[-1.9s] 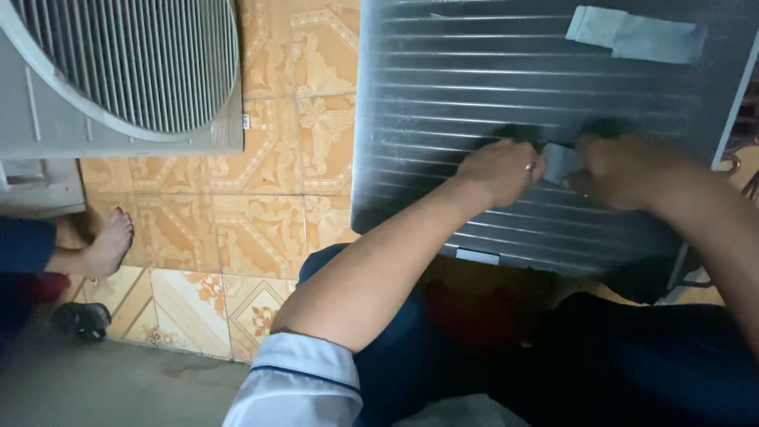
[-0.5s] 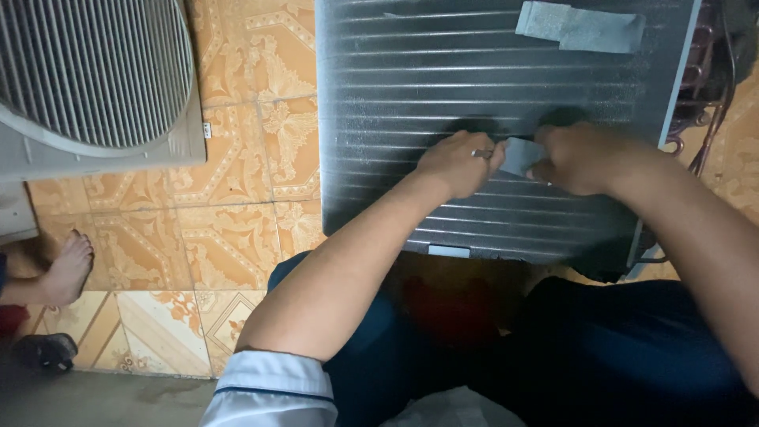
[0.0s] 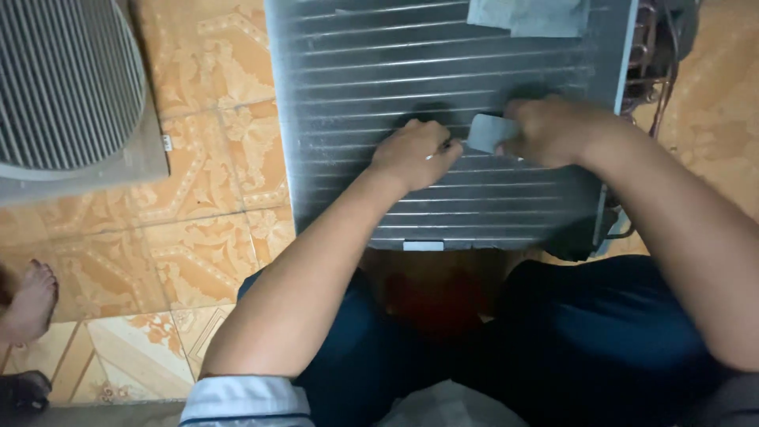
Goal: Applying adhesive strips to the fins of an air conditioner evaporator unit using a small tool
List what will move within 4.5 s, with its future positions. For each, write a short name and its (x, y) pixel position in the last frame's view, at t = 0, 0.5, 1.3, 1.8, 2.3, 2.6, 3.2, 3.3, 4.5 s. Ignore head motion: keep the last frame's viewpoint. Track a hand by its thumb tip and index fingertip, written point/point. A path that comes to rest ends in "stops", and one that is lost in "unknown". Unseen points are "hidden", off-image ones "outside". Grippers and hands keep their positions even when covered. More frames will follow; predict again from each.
thin metal tweezers: (442, 149) (434, 155) (432, 154) (432, 151) (432, 152) (436, 153) (438, 152) (439, 153) (433, 120)
grey adhesive strip with rounded end: (496, 135) (490, 139) (490, 139) (490, 137) (490, 137) (487, 139) (489, 141) (489, 140) (521, 100)
left hand: (454, 146)/(443, 156) (453, 145)/(443, 166) (452, 144)/(445, 164) (451, 143)/(449, 161) (458, 152)/(443, 169) (461, 147)/(442, 161) (450, 158)/(449, 153) (451, 160)/(452, 152) (452, 143)/(456, 145)
right hand: (508, 148)/(513, 129) (505, 144)/(505, 131) (509, 141)/(506, 128) (508, 138)/(513, 136) (504, 146)/(518, 139) (501, 149)/(515, 145) (505, 137)/(514, 142) (504, 138)/(515, 142) (536, 113)/(546, 89)

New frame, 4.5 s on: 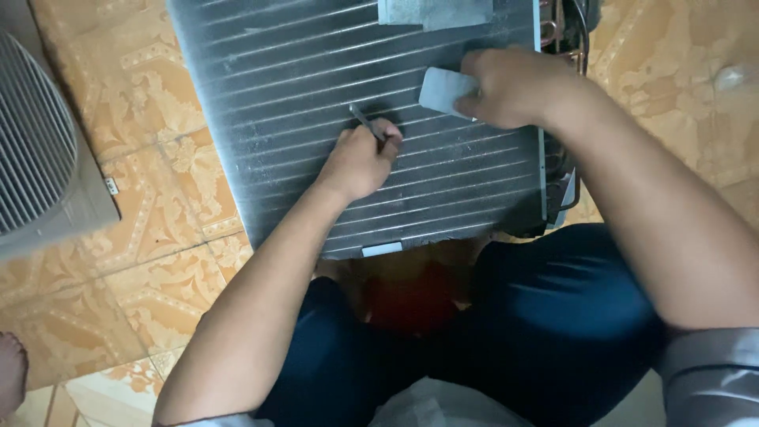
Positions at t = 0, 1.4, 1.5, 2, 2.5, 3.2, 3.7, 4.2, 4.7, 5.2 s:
thin metal tweezers: (370, 125) (383, 94) (374, 85) (307, 78) (247, 97) (282, 127) (314, 137) (318, 130) (338, 125) (360, 126)
grey adhesive strip with rounded end: (452, 93) (463, 102) (460, 103) (445, 111) (438, 112) (431, 117) (420, 122) (408, 135) (428, 123) (454, 128)
left hand: (392, 145)/(398, 145) (372, 122)/(369, 131) (358, 113)/(363, 117) (330, 109)/(331, 92) (290, 114)/(281, 108) (315, 139)/(321, 132) (337, 154)/(340, 150) (335, 154)/(342, 148) (359, 149)/(365, 150) (381, 148)/(387, 142)
right hand: (467, 104)/(474, 78) (483, 110)/(481, 82) (480, 112)/(483, 85) (462, 116)/(466, 90) (453, 116)/(457, 94) (465, 140)/(446, 95) (447, 146)/(432, 108) (433, 156)/(411, 115) (458, 146)/(440, 111) (483, 157)/(471, 112)

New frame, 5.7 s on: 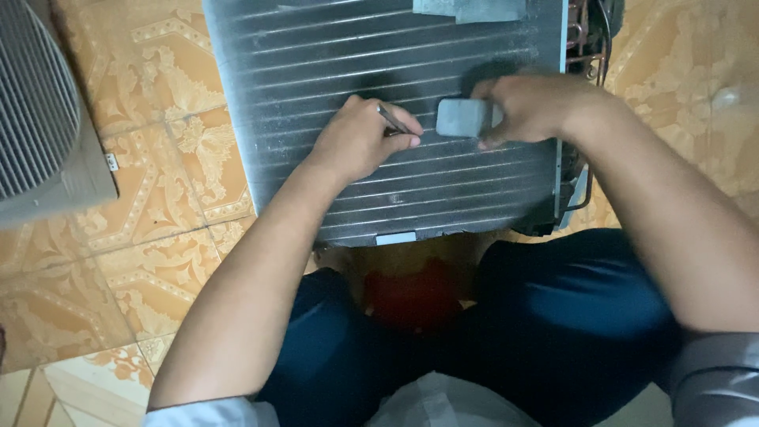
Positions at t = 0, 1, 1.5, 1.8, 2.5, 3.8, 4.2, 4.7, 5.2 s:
thin metal tweezers: (395, 122) (443, 95) (441, 102) (360, 93) (233, 100) (252, 104) (250, 99) (282, 90) (356, 80)
grey adhesive strip with rounded end: (468, 119) (524, 85) (529, 89) (477, 89) (376, 118) (332, 128) (330, 131) (382, 90) (471, 144)
left hand: (413, 138)/(418, 135) (465, 107)/(476, 94) (468, 93)/(466, 81) (395, 85)/(401, 89) (256, 113)/(262, 110) (262, 123)/(272, 112) (262, 120)/(277, 101) (286, 109)/(299, 79) (369, 117)/(378, 95)
right hand: (491, 143)/(484, 108) (544, 93)/(552, 73) (548, 97)/(556, 83) (494, 97)/(507, 67) (382, 126)/(385, 110) (335, 129)/(333, 113) (335, 133)/(331, 117) (391, 91)/(384, 60) (486, 145)/(481, 135)

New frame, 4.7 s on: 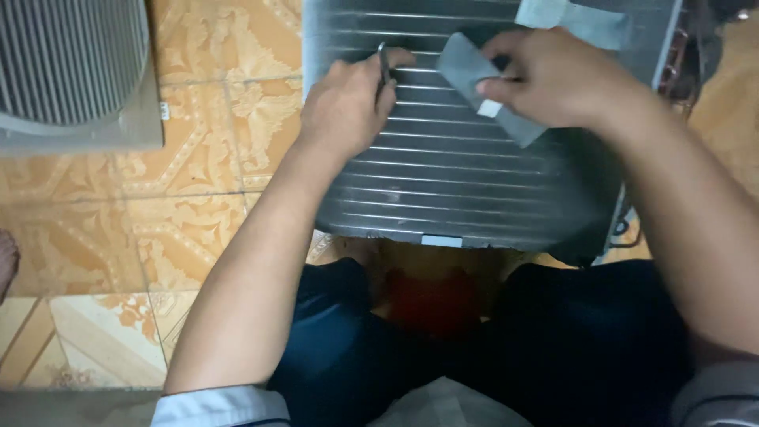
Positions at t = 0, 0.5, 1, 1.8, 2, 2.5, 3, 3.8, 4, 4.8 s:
thin metal tweezers: (384, 66) (462, 72) (439, 109) (453, 116) (473, 122) (485, 123) stops
grey adhesive strip with rounded end: (482, 87) (555, 160) (533, 107) (517, 134) (512, 140) (519, 147) stops
left hand: (382, 87)/(404, 58) (466, 112)/(479, 91) (445, 134)/(463, 124) (466, 142)/(463, 140) (483, 143)/(486, 140) (491, 147)/(499, 149) (491, 149)/(496, 145) (497, 144)/(497, 143) (496, 145)/(500, 143) (498, 143)/(503, 140)
right hand: (493, 90)/(490, 56) (574, 165)/(565, 153) (562, 106)/(557, 96) (538, 167)/(536, 123) (534, 172)/(526, 132) (531, 158)/(542, 135) (525, 158)/(530, 131) (528, 155)/(537, 143) (527, 155)/(537, 141) (529, 156)/(534, 134)

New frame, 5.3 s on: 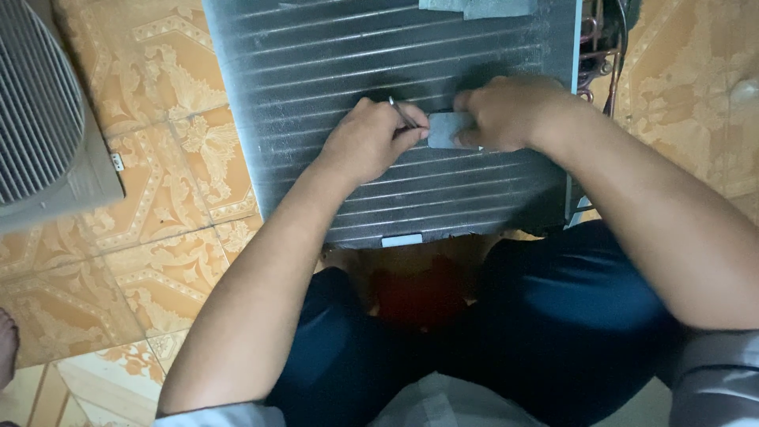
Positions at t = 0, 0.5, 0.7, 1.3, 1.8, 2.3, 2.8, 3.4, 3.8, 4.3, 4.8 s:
thin metal tweezers: (404, 115) (403, 116) (400, 112) (388, 107) (386, 119) (388, 117) (389, 125) (392, 131) (390, 133) stops
left hand: (421, 131)/(428, 127) (417, 134)/(427, 128) (417, 129)/(427, 126) (409, 127)/(421, 121) (406, 138)/(423, 131) (408, 136)/(426, 130) (411, 137)/(431, 134) (408, 145)/(431, 142) stops
right hand: (465, 136)/(471, 117) (459, 140)/(464, 113) (459, 139)/(472, 122) (459, 138)/(467, 116) (462, 136)/(470, 118) (458, 138)/(470, 122) (461, 134)/(472, 121) (462, 129)/(471, 123) (461, 125)/(472, 123) (463, 126)/(472, 124) (464, 129)/(486, 138)

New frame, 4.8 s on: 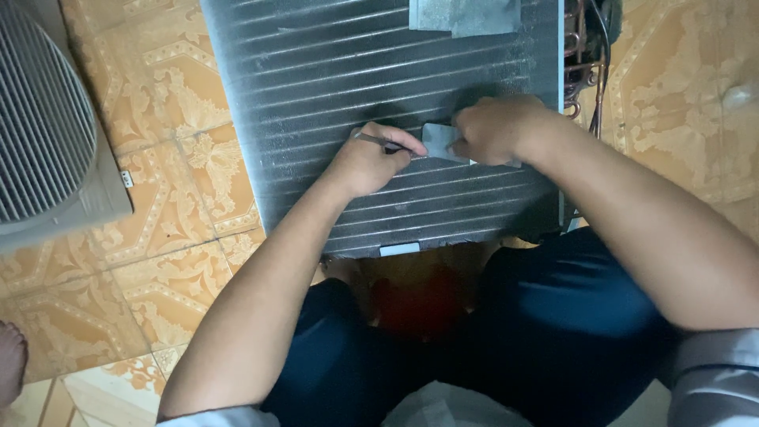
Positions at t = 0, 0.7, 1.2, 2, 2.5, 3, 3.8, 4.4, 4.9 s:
thin metal tweezers: (384, 142) (391, 146) (388, 136) (386, 135) (395, 142) (389, 142) (371, 116) (384, 138) (386, 137)
left hand: (408, 159)/(427, 153) (409, 156)/(426, 156) (411, 148)/(425, 147) (409, 151)/(424, 150) (416, 156)/(427, 157) (411, 154)/(430, 155) (410, 122)/(424, 113) (410, 152)/(425, 148) (412, 150)/(423, 147)
right hand: (460, 142)/(482, 150) (456, 144)/(480, 156) (459, 146)/(481, 153) (460, 147)/(482, 156) (454, 143)/(478, 155) (455, 146)/(476, 162) (453, 158)/(476, 164) (460, 152)/(480, 159) (454, 151)/(475, 158)

